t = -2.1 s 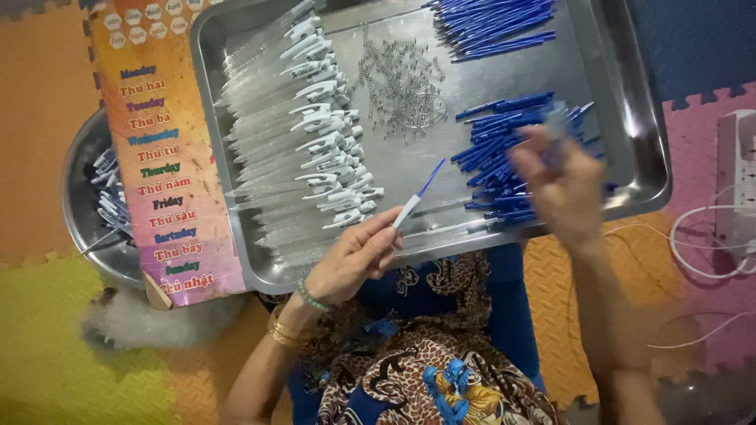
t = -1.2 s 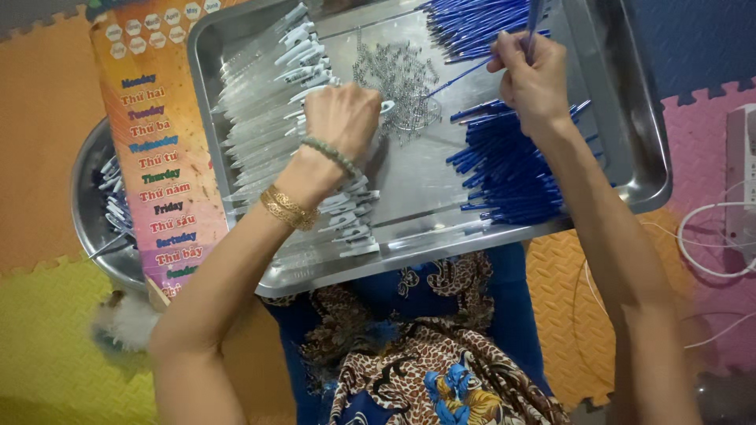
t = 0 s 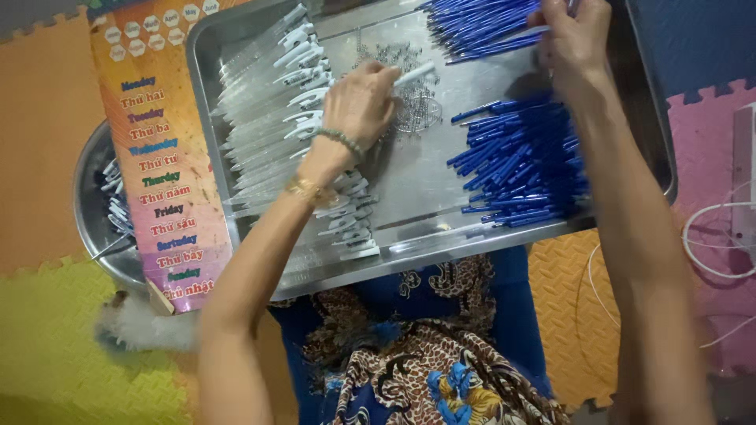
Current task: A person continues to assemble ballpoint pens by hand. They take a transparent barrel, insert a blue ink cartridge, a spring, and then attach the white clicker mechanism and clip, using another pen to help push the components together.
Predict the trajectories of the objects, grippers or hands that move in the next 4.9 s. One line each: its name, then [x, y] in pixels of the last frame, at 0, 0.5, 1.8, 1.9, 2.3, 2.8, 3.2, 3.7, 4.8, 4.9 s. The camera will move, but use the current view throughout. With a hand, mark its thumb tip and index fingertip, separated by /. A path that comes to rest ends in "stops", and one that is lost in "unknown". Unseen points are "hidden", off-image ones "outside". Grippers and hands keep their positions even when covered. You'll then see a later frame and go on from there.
blue and white ballpoint pen: [574, 7] [620, 35] [577, 115] [574, 120] [569, 127] [582, 135] [585, 152] [481, 219] [430, 251] [430, 253]
clear pen barrel with white clip: [380, 87] [268, 128] hidden hidden hidden hidden hidden hidden hidden hidden
clear pen barrel with white clip: hidden hidden hidden hidden hidden [201, 202] [192, 196] [271, 248] [359, 262] [358, 262]
blue plastic clicker tube: hidden hidden hidden hidden hidden [207, 156] [198, 157] [267, 192] [357, 209] [354, 211]
left hand: [392, 95]/[395, 85] [285, 141]/[281, 122] [233, 172]/[236, 144] [232, 177]/[229, 146] [233, 182]/[228, 146] [197, 196]/[197, 179] [202, 194]/[189, 180] [265, 243]/[272, 218] [356, 254]/[366, 235] [357, 254]/[362, 233]
right hand: outside [581, 58]/[570, 62] [538, 138]/[529, 139] [538, 140]/[530, 142] [533, 147]/[525, 148] [541, 153]/[535, 157] [558, 159]/[534, 181] [420, 236]/[440, 231] [366, 256]/[382, 252] [362, 257]/[377, 255]

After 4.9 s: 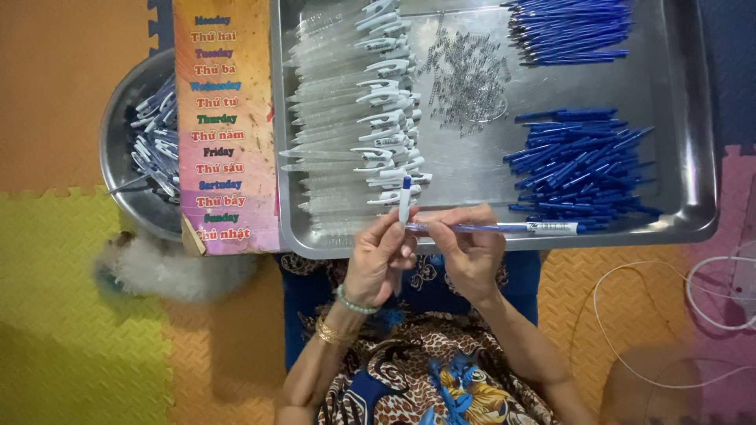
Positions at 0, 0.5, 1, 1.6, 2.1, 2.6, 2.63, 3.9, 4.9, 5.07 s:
blue and white ballpoint pen: [496, 228] [483, 287] [497, 261] [521, 193] [490, 146] [603, 83] [609, 89] [520, 131] [629, 72] [643, 61]
clear pen barrel with white clip: [400, 234] [407, 231] [410, 234] [423, 240] [428, 238] [422, 255] [422, 254] [383, 150] [442, 94] [437, 85]
blue plastic clicker tube: [406, 183] [413, 180] [416, 187] [445, 201] [456, 194] [549, 114] [550, 116] hidden hidden hidden
thin blue ink refill: hidden hidden hidden hidden hidden hidden hidden [451, 159] [532, 102] [560, 69]
left hand: [401, 226]/[408, 207] [405, 223]/[417, 207] [407, 223]/[423, 216] [425, 235]/[438, 213] [429, 235]/[444, 210] [431, 231]/[449, 208] [431, 230]/[449, 207] [405, 162]/[419, 157] [462, 90]/[448, 102] [458, 83]/[443, 94]
right hand: [425, 222]/[441, 222] [414, 248]/[429, 253] [436, 237]/[442, 243] [480, 196]/[460, 179] [458, 167]/[465, 182] [561, 100]/[564, 113] [569, 103]/[578, 117] [481, 151]/[466, 150] [577, 98]/[563, 99] [598, 66]/[589, 70]

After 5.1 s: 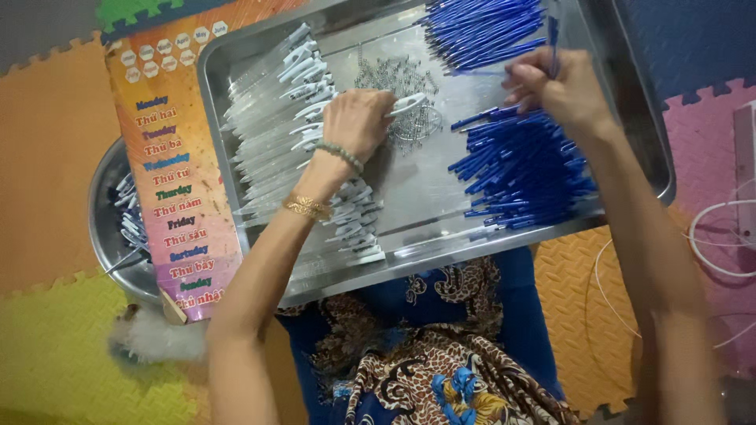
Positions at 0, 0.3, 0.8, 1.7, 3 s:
blue and white ballpoint pen: [553, 53] [541, 19] [552, 77] [568, 83] hidden
clear pen barrel with white clip: [372, 114] [311, 130] hidden hidden hidden
left hand: [392, 107]/[379, 121] [334, 134]/[338, 104] [270, 162]/[267, 133] [246, 205]/[252, 170] [187, 224]/[188, 200]
right hand: [512, 67]/[507, 72] [518, 27]/[511, 24] [522, 74]/[511, 67] [532, 84]/[524, 87] unknown

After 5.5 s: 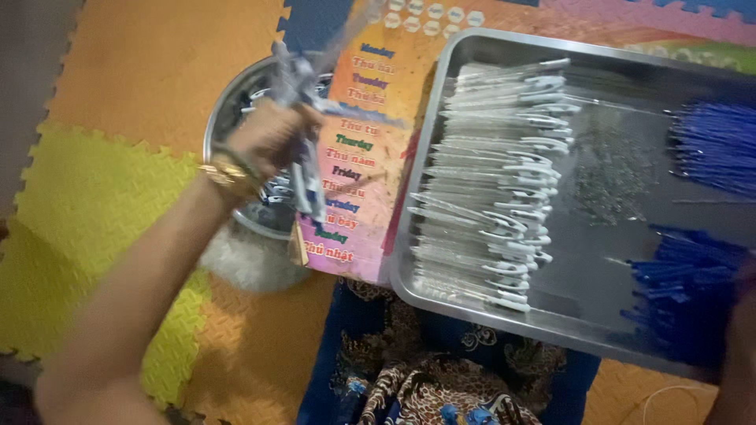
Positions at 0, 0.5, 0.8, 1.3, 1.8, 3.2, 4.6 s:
blue and white ballpoint pen: hidden hidden hidden hidden outside outside [745, 331]
bunch of blue and white pens: [301, 148] [368, 183] [369, 191] [377, 197] [389, 205] stops
clear pen barrel with white clip: [360, 114] [412, 128] [414, 131] [425, 131] [436, 133] [434, 78] [533, 322]
blue plastic clicker tube: hidden hidden hidden hidden hidden [490, 138] [564, 257]
blue and white ballpoint pen: [337, 47] [395, 102] [401, 117] [421, 113] stops
left hand: [322, 125]/[316, 116] [372, 156]/[365, 154] [385, 163]/[338, 126] [390, 168]/[360, 122] [408, 143]/[420, 108] [452, 105]/[452, 89] [542, 306]/[555, 292]

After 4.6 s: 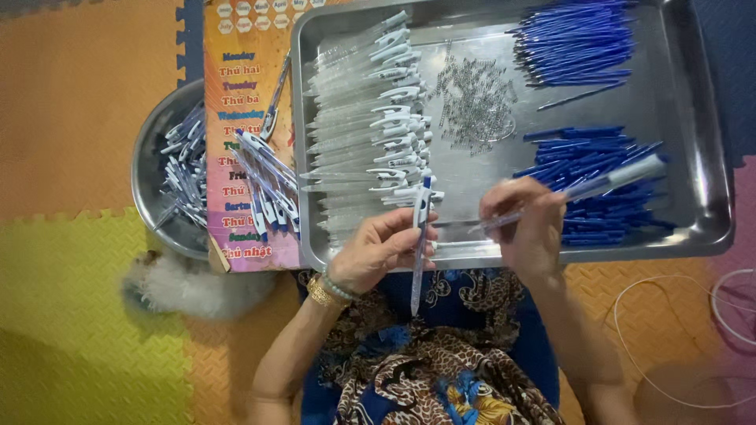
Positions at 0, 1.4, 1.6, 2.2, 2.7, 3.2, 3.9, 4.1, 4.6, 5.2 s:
blue and white ballpoint pen: [573, 192] [515, 244] [517, 259] [492, 313] [512, 194] [537, 171] [614, 171] [632, 172] [702, 154] [526, 198]
clear pen barrel with white clip: [419, 248] [419, 262] [419, 266] [417, 264] [415, 261] [416, 267] [435, 294] [434, 298] [437, 296] [443, 292]
blue plastic clicker tube: [426, 182] [423, 202] [422, 202] [427, 198] [454, 217] [473, 215] [526, 215] [536, 218] [629, 167] hidden
left hand: [418, 231]/[433, 216] [429, 263]/[432, 230] [426, 262]/[428, 231] [422, 255]/[426, 230] [423, 259]/[437, 235] [426, 256]/[444, 230] [477, 262]/[490, 250] [481, 262]/[502, 246] [474, 253]/[488, 256] [478, 249]/[496, 246]
right hand: [568, 198]/[492, 208] [442, 243]/[453, 240] [434, 245]/[446, 243] [432, 260]/[431, 266] [475, 211]/[456, 199] [493, 185]/[486, 200] [563, 178]/[553, 195] [575, 182]/[565, 198] [657, 154]/[647, 168] [505, 224]/[505, 234]

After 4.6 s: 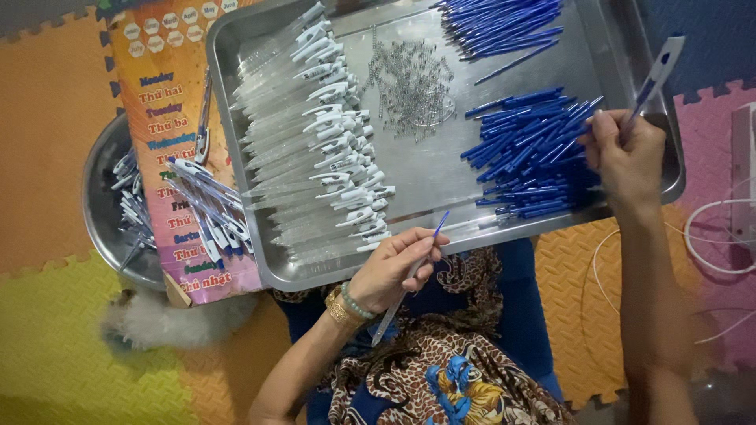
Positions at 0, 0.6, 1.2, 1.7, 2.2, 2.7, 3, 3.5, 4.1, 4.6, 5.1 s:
blue and white ballpoint pen: [639, 104] [470, 180] [606, 19] [515, 59] [448, 96] [470, 78] [495, 65] [441, 62] [464, 69] [463, 72] [436, 99]
clear pen barrel with white clip: [402, 293] [406, 288] [394, 276] [373, 171] [383, 127] [337, 115] [327, 135] [287, 142] hidden hidden hidden
thin blue ink refill: [439, 227] [444, 228] [528, 54] [530, 50] [530, 50] [530, 50] [530, 50] hidden hidden hidden hidden
small metal spring: hidden hidden hidden hidden hidden [427, 113] [445, 96] [426, 91] hidden hidden hidden
blue and white ballpoint pen: [204, 116] [204, 116] [204, 116] [204, 116] [204, 116] [204, 116] [204, 116] [204, 116] [204, 116] [207, 100] [191, 106]
left hand: [431, 242]/[447, 243] [434, 238]/[452, 232] [410, 233]/[427, 222] [415, 162]/[411, 146] [403, 132]/[397, 129] [365, 117]/[374, 118] [356, 121]/[367, 106] [310, 146]/[314, 124] [310, 143]/[298, 101] [209, 122]/[206, 109] [202, 106]/[194, 83]
right hand: [597, 111]/[590, 126] [454, 209]/[456, 219] [568, 20]/[560, 48] [475, 101]/[459, 96] [426, 108]/[412, 124] [440, 104]/[436, 109] [454, 94]/[453, 98] [426, 90]/[430, 90] [439, 89]/[427, 111] [435, 92]/[426, 114] [426, 113]/[418, 83]

